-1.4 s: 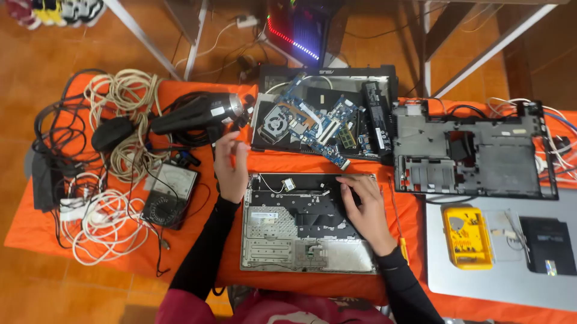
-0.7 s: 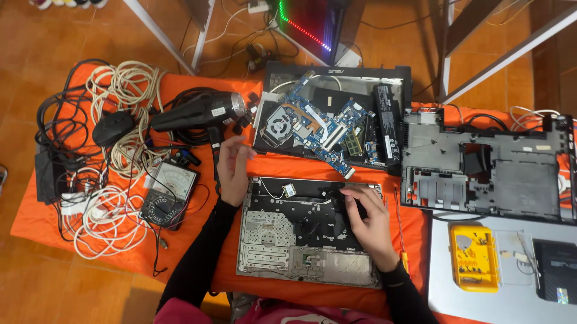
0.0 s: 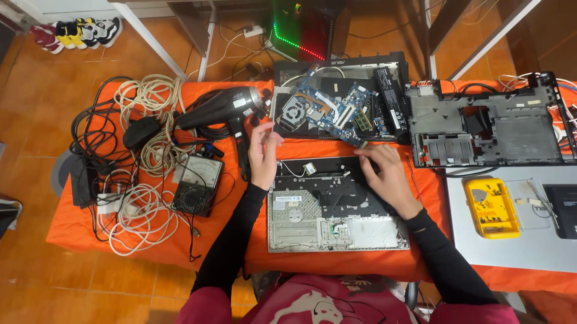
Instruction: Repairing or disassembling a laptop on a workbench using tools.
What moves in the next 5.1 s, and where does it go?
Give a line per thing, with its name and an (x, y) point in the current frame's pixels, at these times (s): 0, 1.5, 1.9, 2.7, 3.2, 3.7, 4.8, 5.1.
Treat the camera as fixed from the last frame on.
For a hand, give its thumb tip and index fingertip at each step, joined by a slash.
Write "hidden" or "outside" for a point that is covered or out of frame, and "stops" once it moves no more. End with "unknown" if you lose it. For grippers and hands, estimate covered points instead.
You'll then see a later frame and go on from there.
left hand: (272, 135)/(273, 125) (272, 132)/(278, 125) (272, 131)/(280, 127) (275, 132)/(283, 129) (264, 133)/(281, 132) (266, 137)/(283, 134) (269, 136)/(284, 134) (280, 139)/(289, 143)
right hand: (363, 158)/(358, 152) (371, 146)/(369, 141) (371, 148)/(368, 143) (376, 148)/(371, 143) (369, 150)/(367, 144) (369, 149)/(366, 145) (373, 147)/(372, 142) (378, 145)/(375, 140)

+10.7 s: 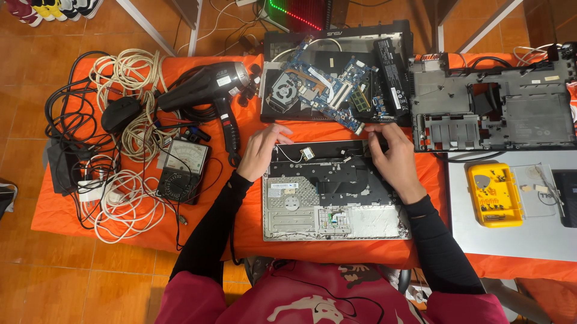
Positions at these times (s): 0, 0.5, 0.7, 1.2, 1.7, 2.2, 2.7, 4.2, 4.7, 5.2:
small blue circuit board: (380, 106) (380, 106) (380, 106) (380, 106) (380, 106) (380, 106) (380, 106) (342, 127) (336, 138) (339, 136)
left hand: (276, 132)/(286, 134) (276, 131)/(285, 130) (274, 134)/(276, 128) (276, 131)/(273, 129) (271, 128)/(272, 128) (279, 135)/(278, 133) (283, 147)/(280, 142) (319, 134)/(323, 117) (320, 141)/(327, 134) (323, 143)/(331, 133)
right hand: (371, 133)/(370, 128) (372, 134)/(371, 128) (372, 138)/(372, 129) (370, 144)/(372, 137) (376, 144)/(377, 136) (375, 142)/(376, 132) (391, 129)/(391, 122) (344, 141)/(355, 131) (345, 149)/(348, 133) (350, 144)/(352, 129)

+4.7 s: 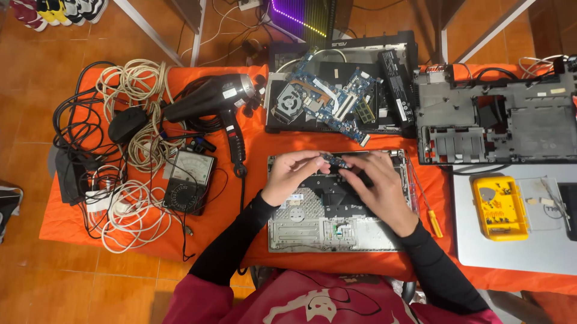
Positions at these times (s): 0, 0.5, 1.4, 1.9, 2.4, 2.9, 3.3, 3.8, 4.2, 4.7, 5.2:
left hand: (318, 162)/(326, 155) (321, 165)/(329, 153) (320, 167)/(327, 153) (322, 170)/(329, 154) (323, 171)/(329, 155) (322, 171)/(326, 150) (322, 173)/(326, 150) (325, 176)/(327, 151) stops

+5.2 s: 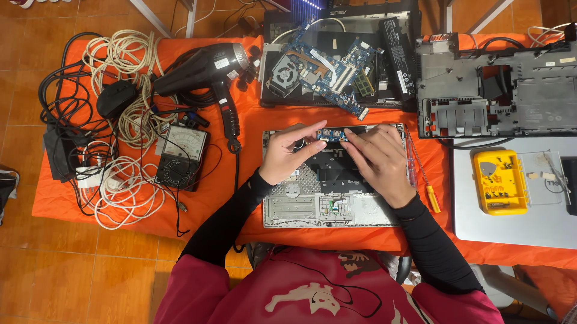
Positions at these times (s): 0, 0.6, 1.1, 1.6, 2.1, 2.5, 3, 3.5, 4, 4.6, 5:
small blue circuit board: (332, 135) (331, 136) (330, 138) (331, 136) (330, 138) (331, 136) (329, 137) (330, 138) (336, 142) (260, 125) (257, 148)
left hand: (322, 148)/(325, 122) (322, 149)/(325, 125) (319, 147)/(323, 122) (318, 143)/(322, 123) (320, 145)/(323, 124) (319, 145)/(321, 126) (318, 143)/(322, 123) (313, 139)/(317, 130) (325, 155)/(333, 137) (260, 133)/(258, 116) (250, 150)/(252, 139)
right hand: (344, 145)/(347, 131) (343, 147)/(346, 134) (339, 152)/(347, 137) (341, 151)/(349, 138) (340, 152)/(348, 141) (341, 148)/(348, 137) (337, 153)/(345, 139) (342, 145)/(344, 135) (344, 145)/(350, 132) (359, 133)/(360, 120) (373, 128)/(372, 115)

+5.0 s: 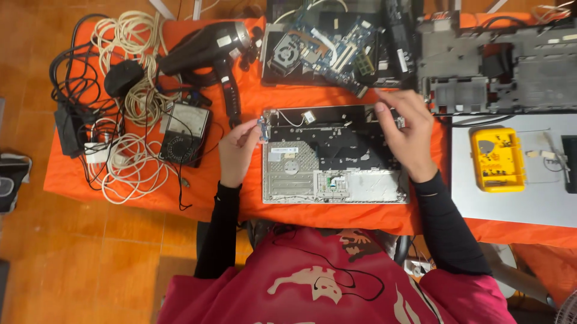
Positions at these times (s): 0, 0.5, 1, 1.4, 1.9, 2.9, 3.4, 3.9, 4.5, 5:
left hand: (257, 130)/(259, 120) (261, 131)/(261, 123) (264, 127)/(263, 120) (267, 127)/(266, 119) (269, 128)/(262, 115) (270, 138)/(278, 110) (272, 137)/(279, 109) (270, 137)/(277, 109) (271, 136)/(277, 106) (269, 135)/(275, 105)
right hand: (378, 105)/(378, 92) (377, 105)/(375, 95) (377, 108)/(372, 99) (376, 104)/(374, 97) (376, 109)/(373, 99) (377, 113)/(374, 101) (381, 108)/(379, 98) (382, 105)/(381, 94) (374, 108)/(371, 95) (369, 112)/(367, 99)

